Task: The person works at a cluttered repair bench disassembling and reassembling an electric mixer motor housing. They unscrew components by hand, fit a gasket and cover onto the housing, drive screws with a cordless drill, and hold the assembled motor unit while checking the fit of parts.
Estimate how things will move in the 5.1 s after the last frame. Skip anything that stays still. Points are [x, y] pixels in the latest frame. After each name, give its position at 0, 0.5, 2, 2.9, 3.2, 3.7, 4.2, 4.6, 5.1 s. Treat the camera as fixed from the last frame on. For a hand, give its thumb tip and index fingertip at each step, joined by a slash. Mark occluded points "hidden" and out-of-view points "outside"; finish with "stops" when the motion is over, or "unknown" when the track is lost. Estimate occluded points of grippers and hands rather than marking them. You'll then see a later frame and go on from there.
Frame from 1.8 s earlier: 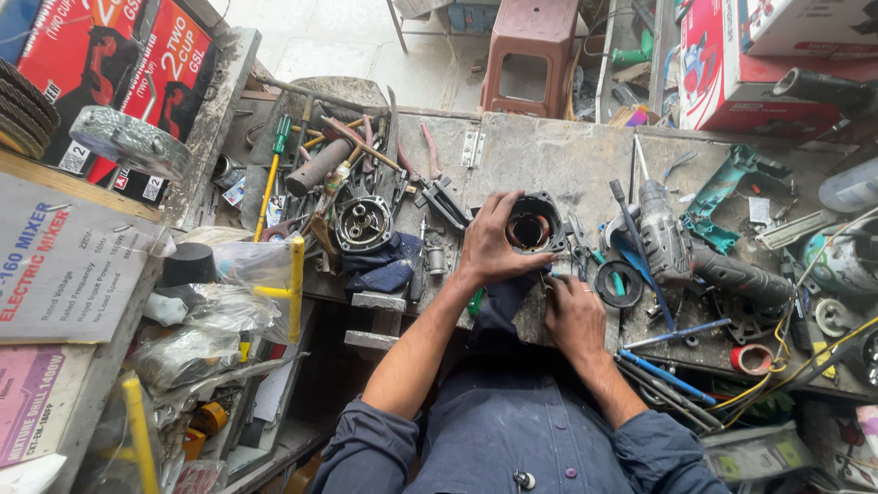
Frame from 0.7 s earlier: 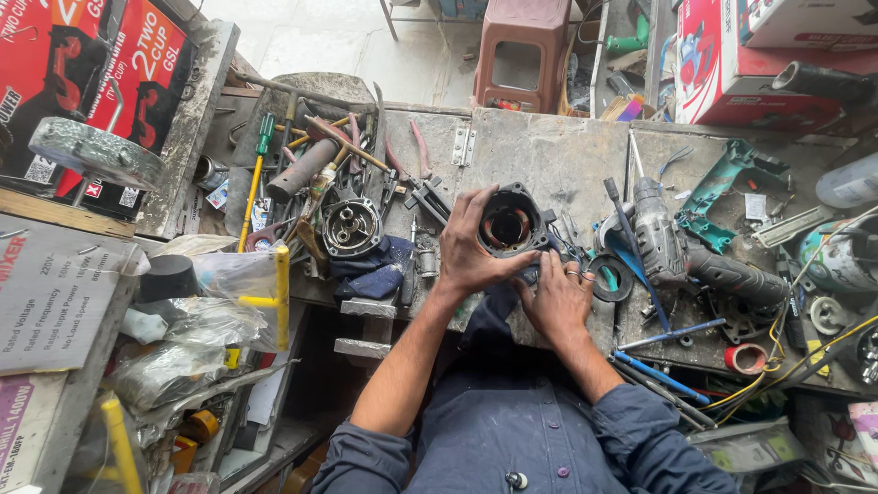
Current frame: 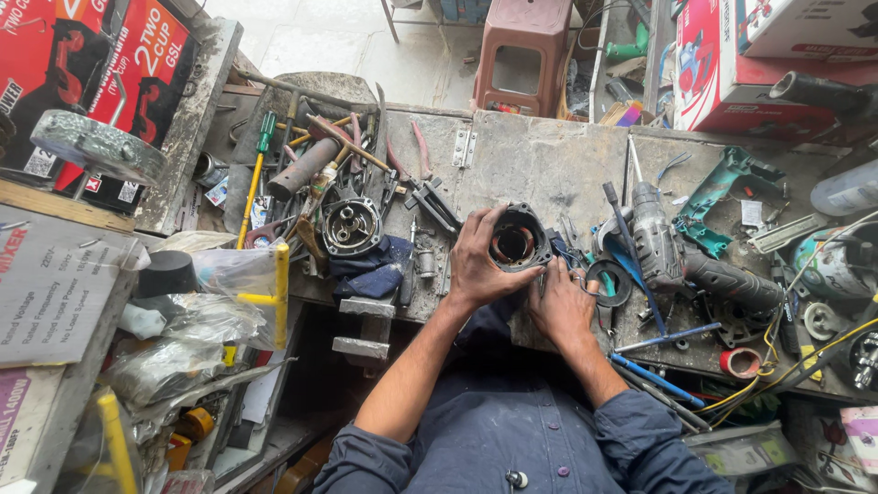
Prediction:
dark motor housing with copper windings: [517, 240] [520, 245] [521, 251] [482, 205] [408, 222] [448, 208] [455, 197] [399, 210] [391, 217]
long navy cloth: [490, 320] [490, 320] hidden [490, 286] [477, 286] stops
left hand: [538, 268]/[504, 204] [542, 283]/[496, 205] [538, 290]/[495, 219] [401, 285]/[381, 273] [386, 286]/[379, 277] stops
right hand: [531, 281]/[555, 253] [543, 287]/[555, 261] [555, 261]/[512, 278] [450, 250]/[462, 213] [400, 265]/[420, 205] [417, 257]/[415, 215] [423, 253]/[426, 200] [405, 256]/[406, 189] [408, 254]/[407, 183]

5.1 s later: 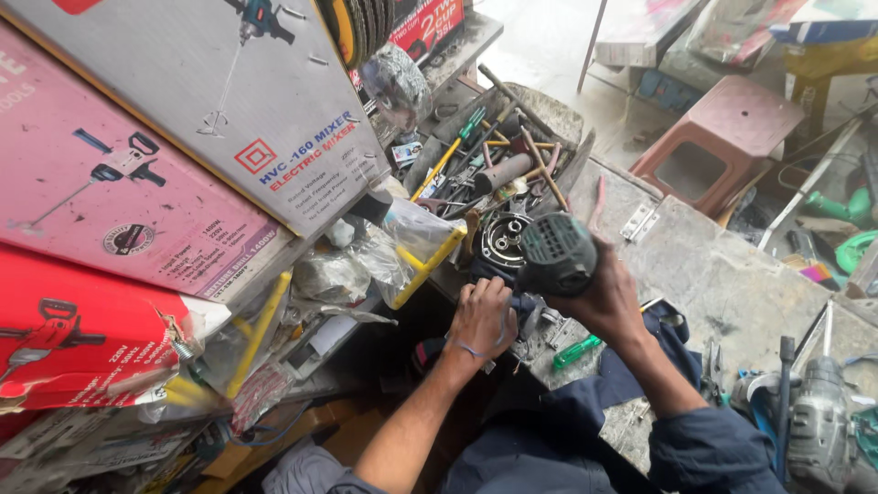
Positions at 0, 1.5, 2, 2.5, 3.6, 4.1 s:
dark motor housing with copper windings: [556, 257] [593, 259] [681, 259] [633, 258] [619, 370] [605, 370]
left hand: [510, 312]/[505, 306] [510, 308]/[508, 309] [510, 308]/[507, 307] [510, 308]/[506, 308] [586, 340]/[603, 321] [564, 321]/[592, 331]
right hand: [552, 297]/[591, 235] [562, 293]/[596, 248] [577, 282]/[601, 246] [606, 270]/[599, 251] [643, 363]/[600, 345] [642, 373]/[585, 363]

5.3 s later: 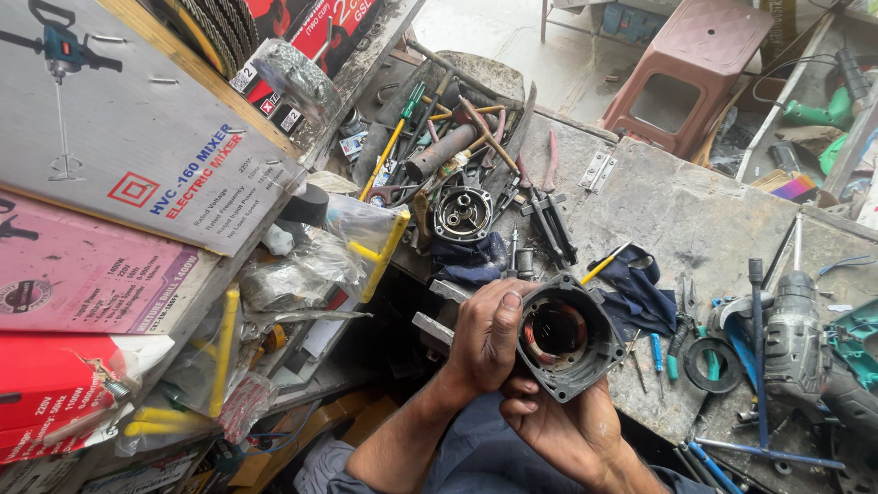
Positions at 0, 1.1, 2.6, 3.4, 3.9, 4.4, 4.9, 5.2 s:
dark motor housing with copper windings: [565, 336] [565, 304] [600, 311] [624, 315] [616, 310] [612, 308] [609, 302] [579, 262]
round metal gear cover: [462, 213] [462, 213] [462, 213] [469, 211] [457, 201] [448, 199] stops
small bunched navy rag: [469, 259] [469, 259] [469, 259] [469, 259] [469, 259] [469, 259] [448, 253] [442, 257]
left hand: [513, 295]/[544, 290] [565, 359]/[503, 262] [446, 295]/[446, 285] [500, 236]/[438, 176] [469, 229]/[445, 165] [463, 236]/[449, 188] [452, 248]/[449, 241] [459, 262]/[440, 234]
right hand: [584, 335]/[533, 344] [576, 318]/[535, 320] [648, 320]/[584, 282] [652, 328]/[613, 287] [630, 320]/[596, 288] [616, 317]/[589, 286] [601, 317]/[587, 286] [549, 285]/[566, 252]

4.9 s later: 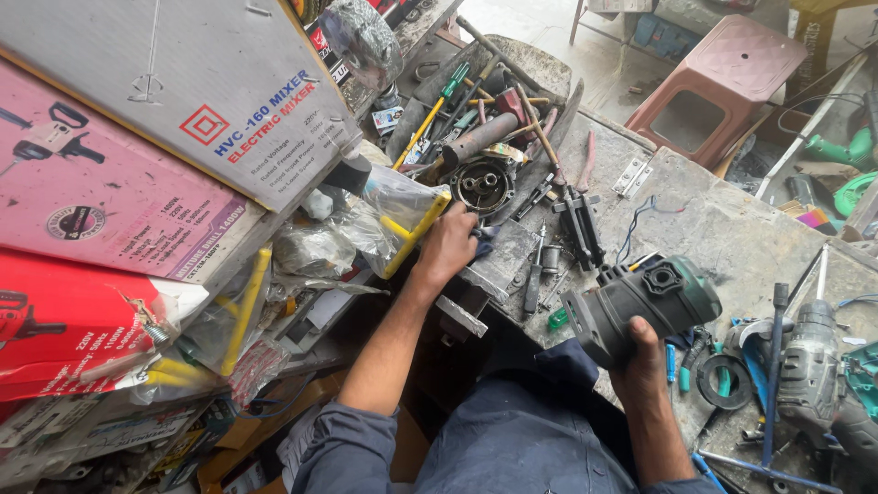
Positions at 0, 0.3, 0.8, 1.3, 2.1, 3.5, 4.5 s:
dark motor housing with copper windings: [641, 307] [613, 265] [549, 217] [535, 214] [679, 171] [681, 171] [517, 224]
small bunched navy rag: [480, 240] [479, 242] [470, 241] [471, 241] [447, 252] stops
left hand: [480, 236]/[477, 228] [491, 250]/[473, 220] [479, 263]/[468, 244] [479, 265]/[470, 250] [475, 263]/[469, 248] [466, 267]/[461, 248] [462, 270]/[460, 252]
right hand: [634, 322]/[616, 289] [580, 284]/[599, 254] [527, 257]/[557, 203] [520, 252]/[556, 194] [599, 218]/[632, 154] [604, 228]/[639, 157] [512, 265]/[539, 201]

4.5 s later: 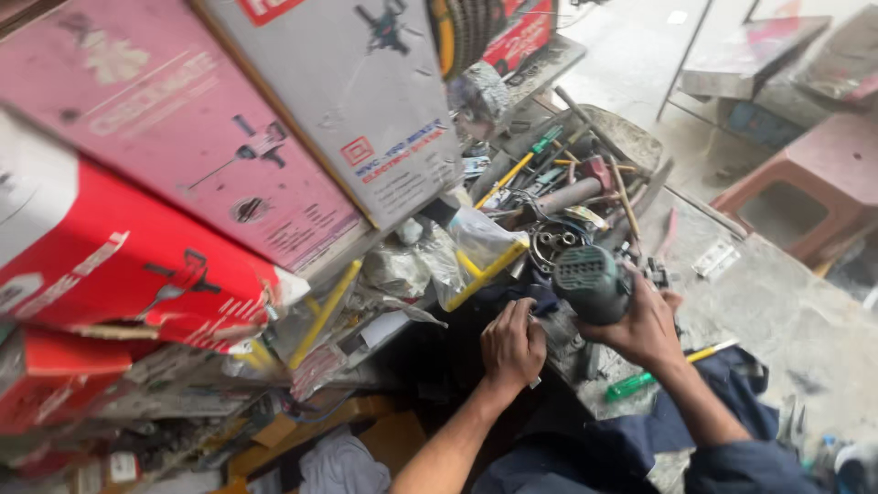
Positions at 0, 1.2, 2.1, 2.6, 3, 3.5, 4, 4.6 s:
dark motor housing with copper windings: [593, 285] [678, 329] [630, 394] [633, 397] [634, 393] [632, 398] stops
right hand: [582, 326]/[620, 267] [746, 308]/[673, 291] [655, 382]/[594, 355] [659, 386]/[598, 358] [662, 381]/[602, 353] [662, 385]/[598, 358] [657, 385]/[592, 361] [660, 390]/[593, 363]

